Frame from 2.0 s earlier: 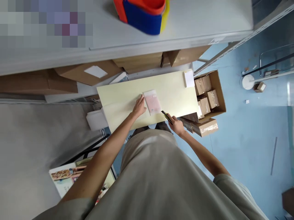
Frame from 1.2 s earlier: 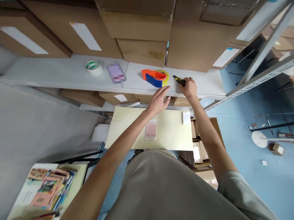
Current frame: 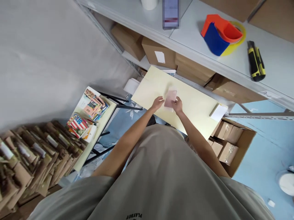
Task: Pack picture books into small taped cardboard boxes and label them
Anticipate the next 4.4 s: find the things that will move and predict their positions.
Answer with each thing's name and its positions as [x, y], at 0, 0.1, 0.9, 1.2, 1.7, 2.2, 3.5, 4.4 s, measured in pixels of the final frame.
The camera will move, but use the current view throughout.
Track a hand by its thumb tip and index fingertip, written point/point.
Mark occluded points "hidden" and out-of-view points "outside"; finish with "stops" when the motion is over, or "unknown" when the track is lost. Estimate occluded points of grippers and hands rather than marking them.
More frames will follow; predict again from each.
pink picture book in white wrap: [170, 98] [168, 95] [143, 62] [134, 62] [123, 65] [135, 60] [151, 80] [154, 80]
left hand: [165, 101]/[164, 97] [162, 96]/[161, 95] [139, 77]/[142, 79] [132, 80]/[136, 71] [109, 66]/[121, 70] [130, 75]/[134, 71] [142, 78]/[145, 78] [4, 152]/[27, 146]
right hand: [169, 99]/[171, 97] [167, 96]/[169, 94] [129, 72]/[138, 72] [129, 62]/[137, 76] [118, 61]/[127, 71] [123, 61]/[132, 69] [151, 81]/[153, 83] [60, 120]/[75, 116]

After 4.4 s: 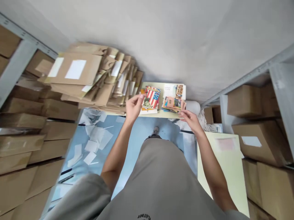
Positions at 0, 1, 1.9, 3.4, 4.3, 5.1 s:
small cardboard box: [73, 68] hidden [268, 192] [263, 210] [263, 206] [266, 209]
right hand: [180, 113]/[179, 112] [112, 76]/[118, 74] [251, 197]/[253, 193] [244, 208]/[238, 203] [239, 204]/[249, 206] [248, 210]/[238, 204]

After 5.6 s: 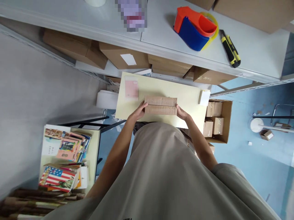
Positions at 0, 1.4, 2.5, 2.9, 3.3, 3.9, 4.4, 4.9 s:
small cardboard box: [161, 106] [157, 100] [157, 103] [158, 81] stops
orange and blue tape dispenser: [196, 29] [196, 29] [196, 29] [196, 29] [194, 31] [166, 83] [180, 90] [194, 94]
left hand: [148, 103]/[149, 99] [147, 93]/[143, 90] [146, 96]/[144, 91] [138, 56]/[141, 51] [150, 47]/[154, 46] [158, 96]/[156, 92] [183, 99]/[180, 74] [190, 100]/[199, 91]
right hand: [177, 102]/[168, 101] [170, 95]/[171, 92] [171, 98]/[172, 93] [182, 44]/[191, 30] [182, 30]/[194, 35] [158, 93]/[161, 84] [176, 104]/[181, 93] [185, 107]/[193, 96]

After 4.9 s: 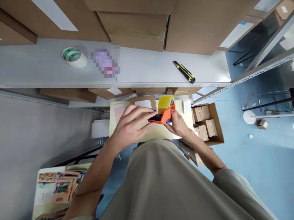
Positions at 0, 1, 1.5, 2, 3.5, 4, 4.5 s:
small cardboard box: [143, 103] [143, 103] [143, 103] [143, 103] [143, 103] [151, 117] [151, 116]
orange and blue tape dispenser: [164, 112] [172, 119] [162, 107] [164, 110] [174, 112] [180, 102] [178, 111]
left hand: [154, 121]/[158, 114] [133, 105]/[132, 108] [134, 93]/[132, 97] [134, 98]/[132, 100] [129, 108]/[128, 105] [139, 109]/[139, 111] unknown
right hand: [162, 123]/[164, 114] [169, 121]/[176, 119] [160, 110]/[165, 104] [162, 113]/[168, 108] [168, 118]/[173, 110] [173, 113]/[177, 110] [175, 117]/[177, 117]

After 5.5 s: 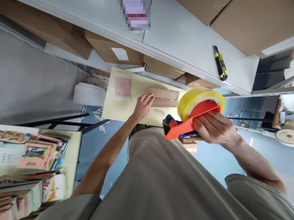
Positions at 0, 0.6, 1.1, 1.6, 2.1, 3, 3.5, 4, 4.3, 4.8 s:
small cardboard box: [163, 98] [164, 90] [164, 85] [154, 102] [152, 99] [148, 95] [148, 95] [148, 96] [149, 95] [149, 93]
orange and blue tape dispenser: [194, 114] [178, 111] [184, 109] [172, 110] [157, 113] [145, 105] [150, 105] [160, 105] [156, 107] [163, 102]
left hand: [152, 104]/[156, 98] [155, 97]/[160, 90] [158, 94]/[158, 85] [147, 108]/[151, 98] [147, 98]/[149, 98] [133, 91]/[145, 96] [135, 102]/[136, 109] [134, 102]/[134, 107] [133, 100]/[133, 105] [129, 96]/[126, 102]
right hand: [195, 121]/[189, 123] [178, 118]/[177, 119] [187, 114]/[182, 118] [170, 119]/[172, 116] [158, 117]/[157, 119] [144, 115]/[148, 109] [149, 114]/[153, 109] [160, 115]/[161, 107] [157, 114]/[157, 107] [162, 105]/[166, 104]

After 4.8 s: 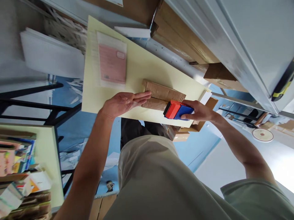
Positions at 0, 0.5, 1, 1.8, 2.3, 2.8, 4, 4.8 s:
small cardboard box: [163, 97] [163, 96] [162, 96] [161, 96] [163, 98] [165, 102] [164, 100] [219, 149]
orange and blue tape dispenser: [178, 111] [185, 108] [186, 107] [183, 106] [182, 107] [195, 112] [191, 107] outside
left hand: [131, 100]/[125, 105] [138, 91]/[134, 97] [139, 89]/[136, 93] [143, 90]/[140, 90] [148, 90]/[148, 91] [151, 92]/[150, 91] [154, 91]/[152, 96] [287, 116]/outside
right hand: [179, 119]/[180, 112] [184, 114]/[188, 110] [184, 112]/[189, 109] [180, 111]/[185, 109] [178, 112]/[184, 110] [190, 119]/[190, 117] [185, 110]/[186, 108] [274, 94]/[281, 75]

